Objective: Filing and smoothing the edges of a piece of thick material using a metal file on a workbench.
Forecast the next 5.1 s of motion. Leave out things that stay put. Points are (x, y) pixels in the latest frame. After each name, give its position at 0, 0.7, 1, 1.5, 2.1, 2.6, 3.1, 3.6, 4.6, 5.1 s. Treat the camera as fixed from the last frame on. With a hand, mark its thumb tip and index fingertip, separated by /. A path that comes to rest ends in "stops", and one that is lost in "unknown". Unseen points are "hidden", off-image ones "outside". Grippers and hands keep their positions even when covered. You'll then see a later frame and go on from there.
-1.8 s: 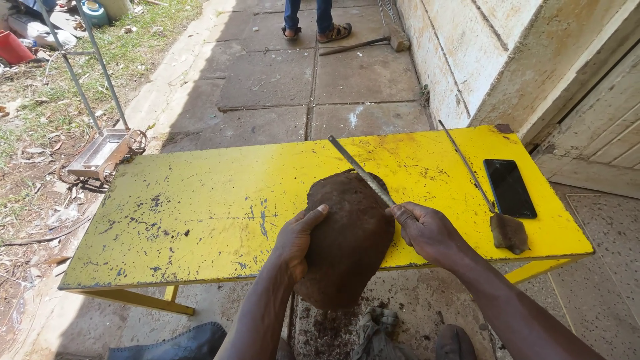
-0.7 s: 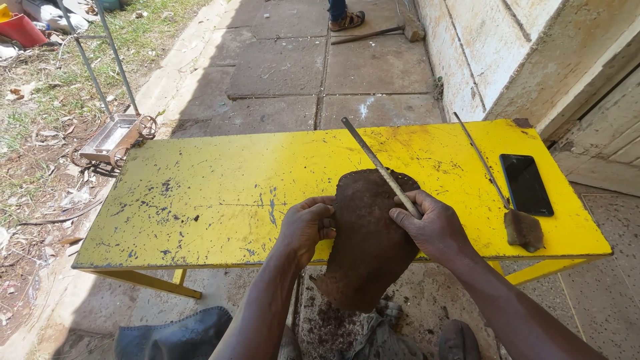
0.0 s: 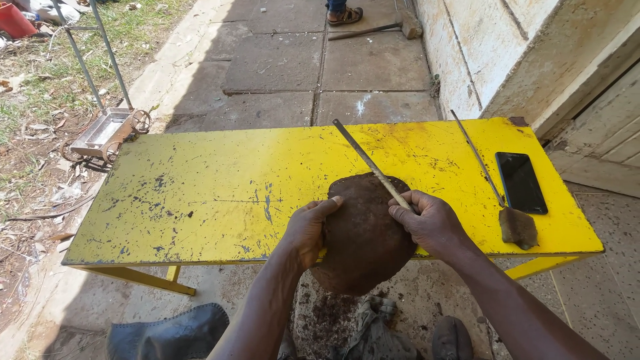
brown leather piece with perforated edge: (364, 233) (363, 239) (371, 227) (376, 231) (369, 243) (377, 234) (378, 238) (375, 233) (389, 246) (378, 235)
long flat metal file blade: (384, 181) (370, 186) (393, 161) (398, 160) (377, 180) (396, 154) (372, 188) (418, 143) (433, 159) (420, 167)
left hand: (342, 198)/(339, 203) (352, 221)/(351, 209) (353, 226)/(354, 211) (362, 219)/(365, 200) (367, 230)/(372, 216) (365, 212)/(368, 212) (375, 218)/(376, 218) (358, 212)/(359, 209) (398, 230)/(382, 205) (361, 204)/(359, 204)
right hand: (394, 208)/(390, 206) (389, 212)/(388, 211) (411, 199)/(407, 204) (402, 200)/(398, 197) (389, 212)/(384, 206) (414, 192)/(404, 195) (396, 206)/(392, 207) (426, 181)/(425, 195) (420, 190)/(415, 194) (410, 198)/(404, 201)

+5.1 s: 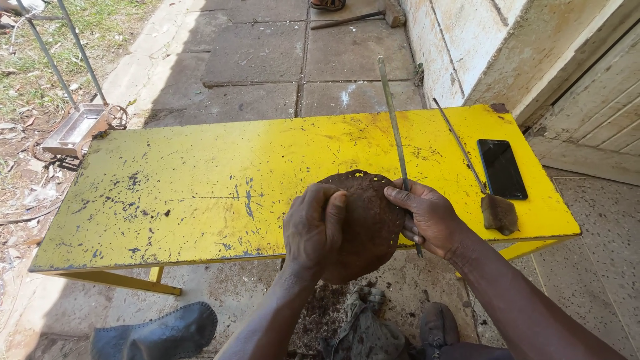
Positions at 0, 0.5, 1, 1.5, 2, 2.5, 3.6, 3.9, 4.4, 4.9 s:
brown leather piece with perforated edge: (360, 228) (345, 233) (353, 233) (352, 236) (353, 241) (358, 244) (347, 250) (349, 249) (346, 252) (351, 249)
long flat metal file blade: (401, 158) (396, 156) (388, 158) (391, 155) (379, 163) (380, 169) (331, 193) (328, 191) (329, 191) (336, 187)
left hand: (341, 198)/(339, 198) (372, 217)/(370, 211) (342, 198)/(341, 202) (325, 189)/(324, 191) (335, 197)/(340, 190) (335, 201)/(344, 201) (333, 197)/(340, 197) (331, 197)/(335, 194) (327, 198)/(331, 195) (332, 197)/(336, 193)
right hand: (391, 189)/(386, 192) (385, 193)/(380, 193) (384, 197)/(378, 198) (384, 197)/(380, 194) (381, 200)/(375, 199) (383, 201)/(379, 199) (355, 207)/(356, 201) (365, 209)/(360, 202) (355, 215)/(350, 212) (364, 214)/(361, 207)

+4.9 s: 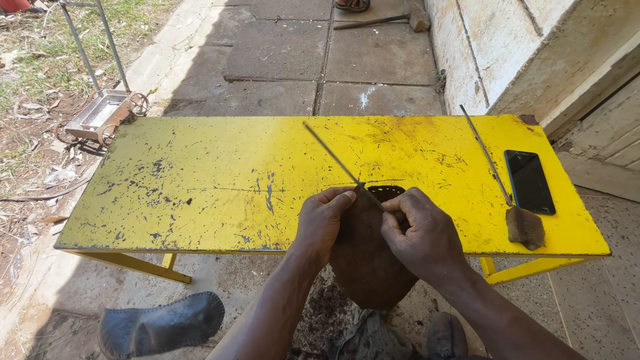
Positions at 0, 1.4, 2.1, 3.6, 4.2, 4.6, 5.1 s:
brown leather piece with perforated edge: (370, 249) (369, 251) (381, 248) (410, 208) (356, 209) (360, 211) (391, 200)
long flat metal file blade: (360, 186) (361, 183) (394, 170) (477, 161) (413, 180) (414, 192) (448, 175)
left hand: (354, 196)/(358, 192) (360, 199)/(365, 193) (359, 203)/(364, 199) (370, 230)/(366, 232) (312, 179)/(311, 177) (315, 180)/(309, 167) (358, 208)/(361, 208)
right hand: (387, 215)/(384, 208) (386, 214)/(383, 208) (417, 197)/(412, 193) (472, 167)/(477, 163) (406, 200)/(407, 201) (395, 215)/(401, 206) (427, 190)/(429, 183)

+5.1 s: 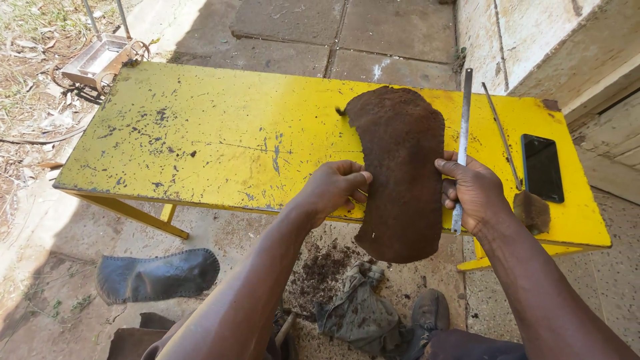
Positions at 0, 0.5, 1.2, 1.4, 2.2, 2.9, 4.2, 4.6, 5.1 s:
brown leather piece with perforated edge: (400, 173) (403, 175) (396, 174) (396, 175) (371, 176) (365, 177) stops
long flat metal file blade: (462, 152) (465, 153) (456, 155) (456, 155) (393, 145) (378, 166) (371, 187) (385, 177) (375, 183)
left hand: (366, 177)/(368, 178) (374, 175)/(377, 178) (364, 181)/(373, 176) (365, 179)/(372, 173) (360, 149)/(366, 161) (343, 147)/(348, 152) (333, 148)/(337, 166) (336, 144)/(354, 150) (333, 144)/(349, 146)
right hand: (438, 166)/(440, 159) (440, 164)/(442, 157) (434, 167)/(436, 162) (434, 167)/(435, 162) (409, 170)/(400, 153) (393, 181)/(381, 161) (374, 201)/(370, 173) (389, 191)/(385, 164) (375, 199)/(377, 164)

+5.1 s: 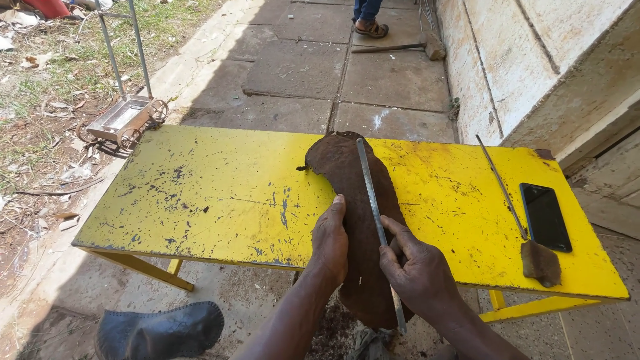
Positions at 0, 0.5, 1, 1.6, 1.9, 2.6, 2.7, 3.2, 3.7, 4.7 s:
long flat metal file blade: (382, 235) (379, 241) (382, 234) (389, 231) (386, 230) (395, 233) (379, 243) (396, 222) (391, 225) (382, 230)
left hand: (339, 197)/(354, 198) (340, 205)/(345, 220) (347, 202)/(349, 218) (358, 205)/(361, 220) (357, 204)/(361, 221) (352, 204)/(355, 218) (352, 202)/(358, 215) (345, 203)/(348, 214) (355, 206)/(369, 215) (345, 204)/(356, 218)
right hand: (383, 251)/(383, 216) (379, 258)/(381, 221) (384, 251)/(385, 214) (388, 246)/(393, 210) (385, 245)/(391, 210) (393, 253)/(398, 213) (377, 267)/(381, 222) (398, 247)/(405, 208) (392, 247)/(393, 214) (385, 246)/(382, 216)

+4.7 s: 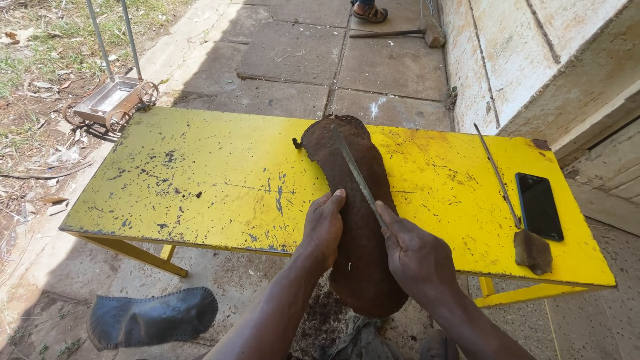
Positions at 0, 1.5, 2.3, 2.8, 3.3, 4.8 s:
long flat metal file blade: (379, 216) (380, 216) (371, 213) (364, 235) (372, 216) (364, 204)
left hand: (341, 189)/(352, 203) (347, 193)/(357, 201) (345, 194)/(353, 204) (343, 194)/(353, 200) (343, 190)/(354, 194) (333, 189)/(344, 188)
right hand: (382, 232)/(378, 202) (381, 235)/(384, 201) (373, 239)/(375, 202) (369, 262)/(368, 223) (378, 245)/(377, 209) (373, 231)/(368, 199)

